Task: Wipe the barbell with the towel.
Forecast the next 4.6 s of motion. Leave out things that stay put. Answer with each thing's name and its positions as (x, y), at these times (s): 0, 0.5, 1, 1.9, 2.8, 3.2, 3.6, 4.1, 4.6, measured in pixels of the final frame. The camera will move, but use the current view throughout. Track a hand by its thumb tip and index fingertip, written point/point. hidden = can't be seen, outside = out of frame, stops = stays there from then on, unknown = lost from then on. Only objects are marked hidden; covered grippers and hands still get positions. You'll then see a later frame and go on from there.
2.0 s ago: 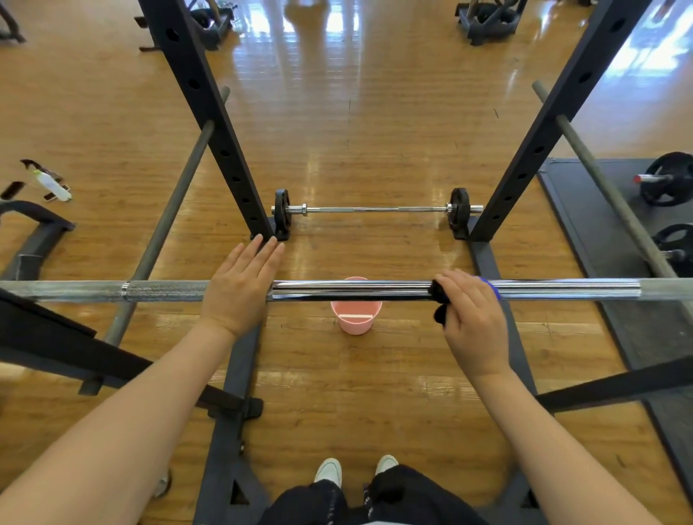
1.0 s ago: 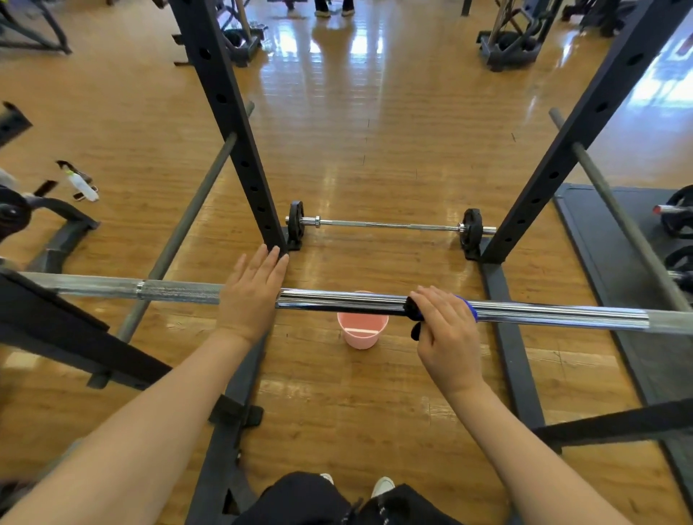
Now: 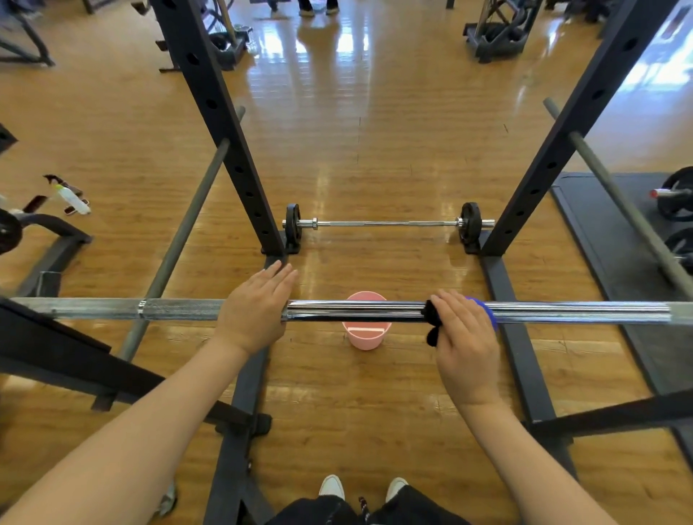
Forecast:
black and blue towel: (450, 314) (443, 314) (472, 319) (442, 318) (440, 317) (401, 314) (417, 314) (447, 316) (452, 321)
left hand: (270, 318)/(287, 279) (270, 320)/(284, 279) (273, 324)/(287, 285) (279, 301)/(302, 279) (266, 324)/(289, 282) (268, 320)/(288, 284) (270, 318)/(285, 285) (274, 309)/(281, 284) (276, 316)/(282, 289)
right hand: (444, 316)/(435, 295) (437, 316)/(427, 295) (470, 317)/(460, 296) (453, 311)/(447, 283) (443, 317)/(426, 296) (407, 313)/(397, 295) (415, 310)/(403, 293) (445, 317)/(432, 297) (453, 322)/(436, 301)

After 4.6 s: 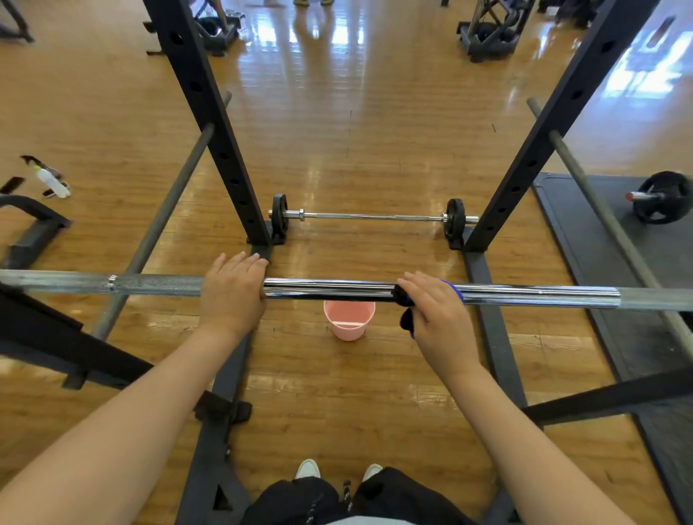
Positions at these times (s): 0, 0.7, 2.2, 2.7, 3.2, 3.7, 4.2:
black and blue towel: (418, 300) (491, 298) (501, 300) (498, 299) (505, 298) (514, 301) (513, 300)
left hand: (250, 295)/(257, 268) (252, 299)/(257, 271) (255, 286)/(263, 256) (255, 286)/(273, 261) (255, 288)/(268, 260) stops
right hand: (418, 301)/(404, 281) (494, 294)/(486, 277) (501, 302)/(493, 278) (497, 299)/(489, 279) (500, 295)/(491, 276) (508, 304)/(499, 284) (517, 297)/(505, 276)

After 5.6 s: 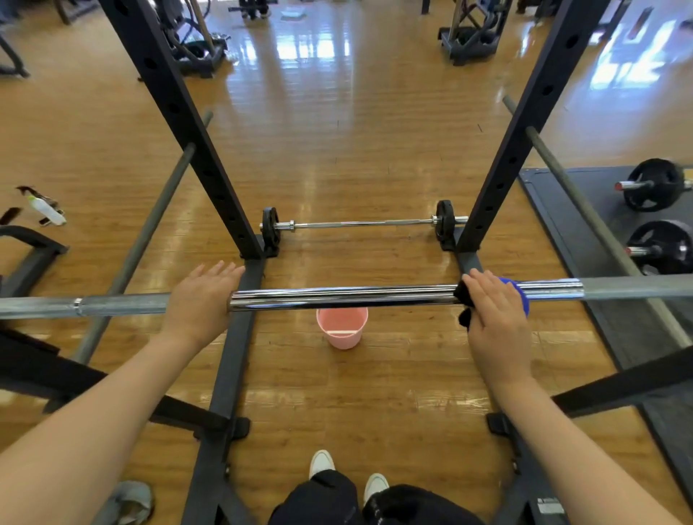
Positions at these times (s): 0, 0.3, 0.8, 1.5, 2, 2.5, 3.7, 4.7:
black and blue towel: (491, 299) (472, 298) (470, 297) (506, 297) (524, 296) (519, 297) (529, 297) (512, 296)
left hand: (215, 304)/(232, 271) (216, 302)/(223, 260) (200, 315)/(217, 287) (203, 315)/(220, 277) (205, 311)/(216, 268) (204, 312)/(223, 286) (211, 307)/(224, 289) (212, 307)/(229, 277)
right hand: (476, 302)/(468, 277) (462, 305)/(449, 279) (460, 302)/(451, 278) (490, 298)/(487, 276) (510, 294)/(505, 275) (513, 296)/(499, 276) (517, 295)/(512, 276) (505, 296)/(492, 276)

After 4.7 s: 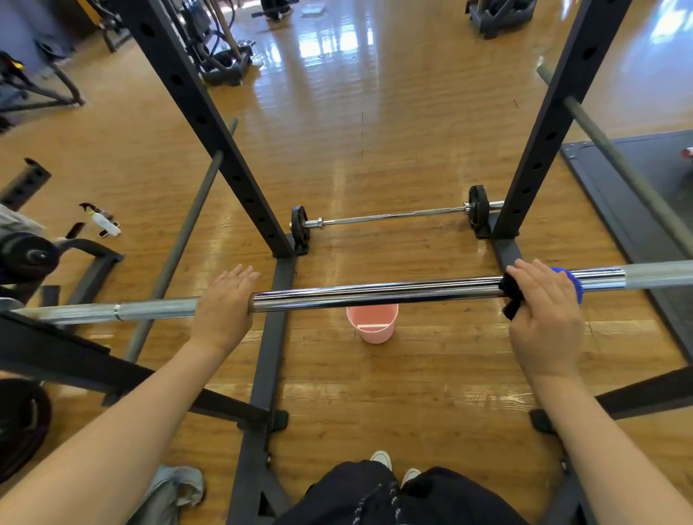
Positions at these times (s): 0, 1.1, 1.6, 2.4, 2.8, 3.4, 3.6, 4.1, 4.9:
black and blue towel: (539, 289) (554, 286) (547, 287) (547, 290) (538, 294) (567, 284) (558, 289) (530, 290) (557, 291)
left hand: (235, 309)/(249, 280) (240, 304)/(251, 278) (243, 304)/(251, 286) (258, 299)/(266, 298) (253, 299)/(263, 295) (246, 307)/(252, 290) (248, 305)/(253, 290) (243, 310)/(250, 296) (246, 307)/(255, 289)
right hand: (530, 289)/(516, 267) (544, 285)/(534, 262) (540, 286)/(529, 262) (536, 288)/(527, 266) (532, 291)/(519, 271) (557, 280)/(547, 262) (550, 287)/(537, 266) (521, 290)/(505, 267) (548, 294)/(536, 271)

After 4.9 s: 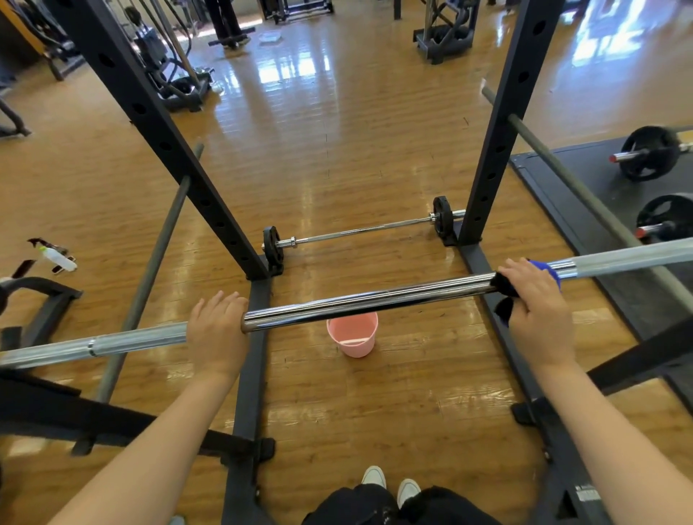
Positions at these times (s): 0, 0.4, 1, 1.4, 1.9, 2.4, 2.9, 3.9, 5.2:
black and blue towel: (522, 285) (498, 288) (448, 293) (360, 306) (276, 320) (371, 306) (544, 277) (625, 292) outside
left hand: (230, 328)/(239, 310) (252, 334)/(241, 309) (253, 335)/(241, 299) (229, 352)/(199, 305) (219, 361)/(185, 309) (305, 349)/(278, 298) (454, 332)/(435, 276) (561, 313)/(526, 255) outside/(660, 307)
right hand: (515, 288)/(502, 269) (491, 288)/(479, 269) (432, 293)/(427, 274) (343, 312)/(337, 290) (265, 335)/(248, 305) (361, 314)/(347, 290) (529, 292)/(513, 263) (607, 315)/(592, 281) outside/(675, 321)

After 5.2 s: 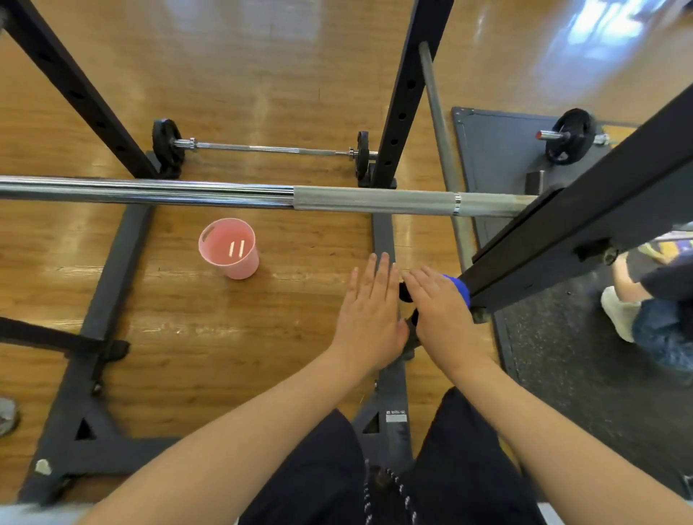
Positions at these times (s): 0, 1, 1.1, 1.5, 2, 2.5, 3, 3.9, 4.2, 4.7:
black and blue towel: (435, 294) (627, 278) (669, 257) (640, 217) (643, 199) (636, 204) (641, 188) (656, 165) (671, 222) outside
left hand: (402, 309)/(390, 259) (637, 318)/(599, 275) (655, 306)/(622, 262) (626, 266)/(640, 213) (622, 285)/(619, 237) (607, 297)/(605, 244) (602, 273)/(592, 223) (612, 275)/(590, 230) (622, 258)/(642, 212) (622, 252)/(631, 200)
right hand: (424, 315)/(409, 277) (616, 290)/(617, 258) (663, 260)/(668, 225) (646, 197)/(621, 188) (646, 194)/(627, 209) (633, 209)/(617, 205) (646, 189)/(623, 185) (660, 159)/(641, 161) (670, 229)/(659, 219) outside/(679, 184)

